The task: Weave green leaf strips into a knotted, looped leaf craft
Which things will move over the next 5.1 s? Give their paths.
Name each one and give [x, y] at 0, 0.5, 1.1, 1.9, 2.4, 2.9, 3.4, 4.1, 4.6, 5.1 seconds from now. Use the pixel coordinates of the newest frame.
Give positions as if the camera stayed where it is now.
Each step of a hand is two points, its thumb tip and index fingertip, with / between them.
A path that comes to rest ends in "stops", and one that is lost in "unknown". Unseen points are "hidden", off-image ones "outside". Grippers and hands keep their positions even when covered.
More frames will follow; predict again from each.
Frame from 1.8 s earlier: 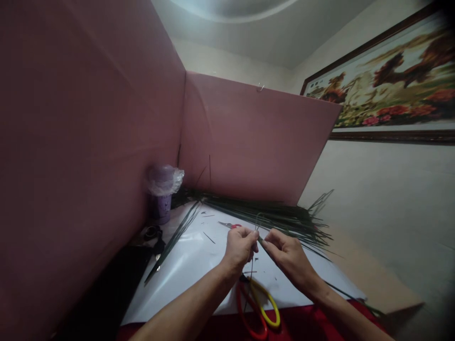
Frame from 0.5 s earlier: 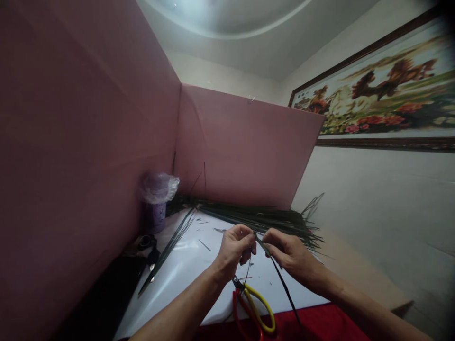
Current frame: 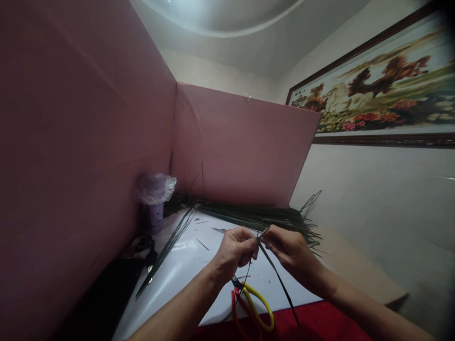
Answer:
knotted green leaf craft: [259, 241] [261, 242] [264, 243] [268, 247] [270, 246] [274, 247] [276, 251] [280, 253] [276, 247] [270, 240]
left hand: [259, 239]/[253, 243] [262, 243]/[256, 245] [265, 243]/[261, 246] [265, 247]/[270, 248] [265, 246]/[270, 249] [269, 246]/[276, 248] [272, 248]/[280, 250] [274, 258]/[283, 245] [271, 248]/[279, 247] [267, 243]/[271, 242]
right hand: [266, 239]/[268, 248] [268, 240]/[267, 247] [267, 242]/[266, 246] [281, 254]/[270, 248] [280, 251]/[272, 246] [284, 250]/[273, 242] [285, 255]/[275, 246] [290, 257]/[287, 267] [286, 252]/[278, 250] [275, 243]/[272, 247]

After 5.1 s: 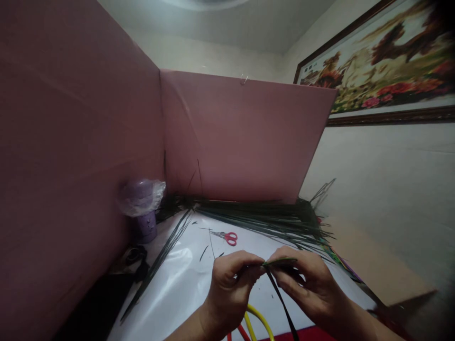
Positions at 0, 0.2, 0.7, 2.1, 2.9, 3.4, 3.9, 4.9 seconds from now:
knotted green leaf craft: [267, 266] [263, 265] [258, 254] [254, 249] [264, 263] [261, 258] [258, 254] [249, 242]
left hand: [263, 270]/[268, 269] [261, 269]/[266, 261] [254, 262]/[259, 257] [250, 255]/[253, 252] [261, 270]/[267, 267] [259, 263]/[262, 261] [257, 257]/[258, 256] [244, 246]/[246, 245]
right hand: [273, 270]/[269, 276] [273, 271]/[268, 276] [288, 255]/[286, 264] [278, 244]/[279, 252] [265, 247]/[266, 251] [270, 250]/[270, 240] [275, 248]/[276, 241] [271, 258]/[267, 262]

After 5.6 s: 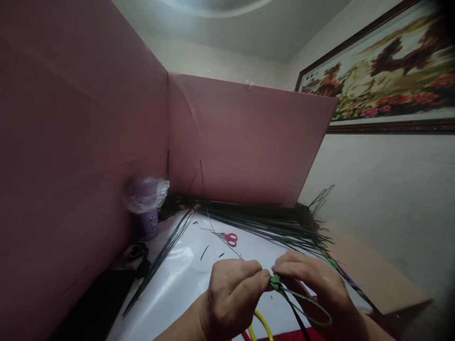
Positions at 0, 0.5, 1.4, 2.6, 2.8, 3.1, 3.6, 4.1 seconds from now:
knotted green leaf craft: [275, 282] [282, 299] [264, 258] [275, 285] [276, 288] [277, 292] [280, 282] [257, 253]
left hand: [261, 285]/[276, 282] [268, 305]/[284, 294] [261, 265]/[262, 270] [267, 291]/[275, 285] [267, 292]/[276, 285] [269, 298]/[282, 290] [268, 286]/[282, 279] [258, 248]/[255, 259]
right hand: [288, 282]/[273, 278] [292, 299]/[278, 290] [274, 270]/[266, 272] [293, 288]/[277, 285] [294, 293]/[278, 285] [295, 300]/[275, 288] [286, 283]/[282, 289] [261, 258]/[264, 268]

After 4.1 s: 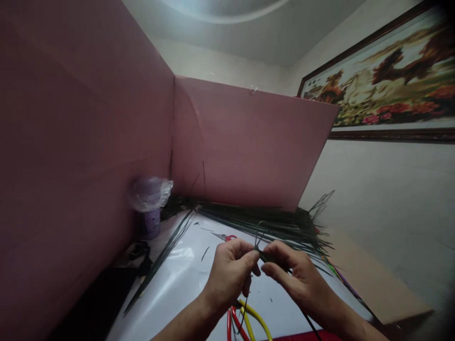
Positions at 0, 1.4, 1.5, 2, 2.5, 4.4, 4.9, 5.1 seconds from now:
knotted green leaf craft: [259, 254] [227, 221] [225, 223] [213, 236] [214, 242] [213, 247] stops
left hand: [260, 249]/[257, 259] [235, 218]/[230, 226] [231, 212]/[226, 220] [212, 235]/[210, 242] [205, 244]/[205, 244] unknown
right hand: [263, 259]/[266, 269] [255, 235]/[246, 227] [254, 233]/[244, 223] [243, 248]/[234, 245] [246, 258]/[238, 254] [244, 256]/[240, 258] stops

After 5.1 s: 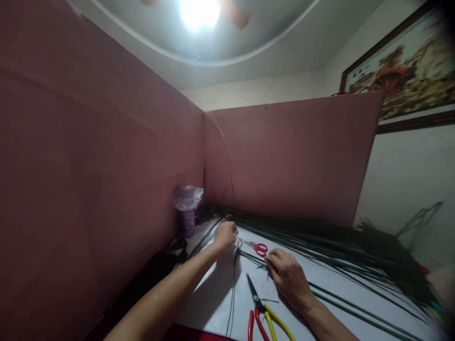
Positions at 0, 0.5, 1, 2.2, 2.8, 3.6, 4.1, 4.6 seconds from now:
left hand: [236, 232]/[237, 234] [247, 228]/[250, 226] [254, 228]/[257, 228] [258, 223]/[260, 224] [245, 220]/[248, 220] [241, 226]/[243, 224] [241, 223]/[243, 226] [243, 229]/[245, 227]

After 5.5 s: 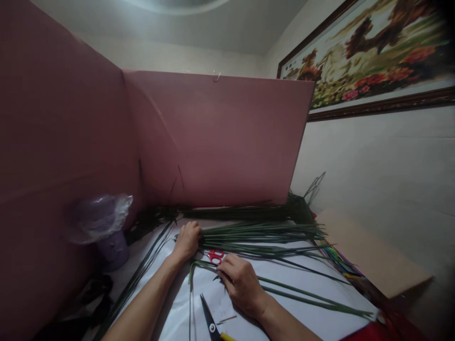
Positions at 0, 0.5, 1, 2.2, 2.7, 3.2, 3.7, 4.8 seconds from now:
single long green leaf: hidden hidden [254, 212] [246, 205] [240, 201] [245, 203] [258, 208] [235, 168]
left hand: [199, 235]/[201, 236] [198, 233]/[199, 231] [195, 227]/[196, 228] [197, 225]/[196, 228] [196, 223]/[196, 226] [196, 224]/[197, 227] [213, 229]/[214, 227] [209, 221]/[211, 216]
right hand: [221, 272]/[219, 277] [221, 272]/[218, 278] [221, 272]/[218, 278] [221, 272]/[218, 277] [230, 243]/[228, 246] [227, 221]/[229, 216] [219, 232]/[216, 224] [222, 231]/[220, 230]

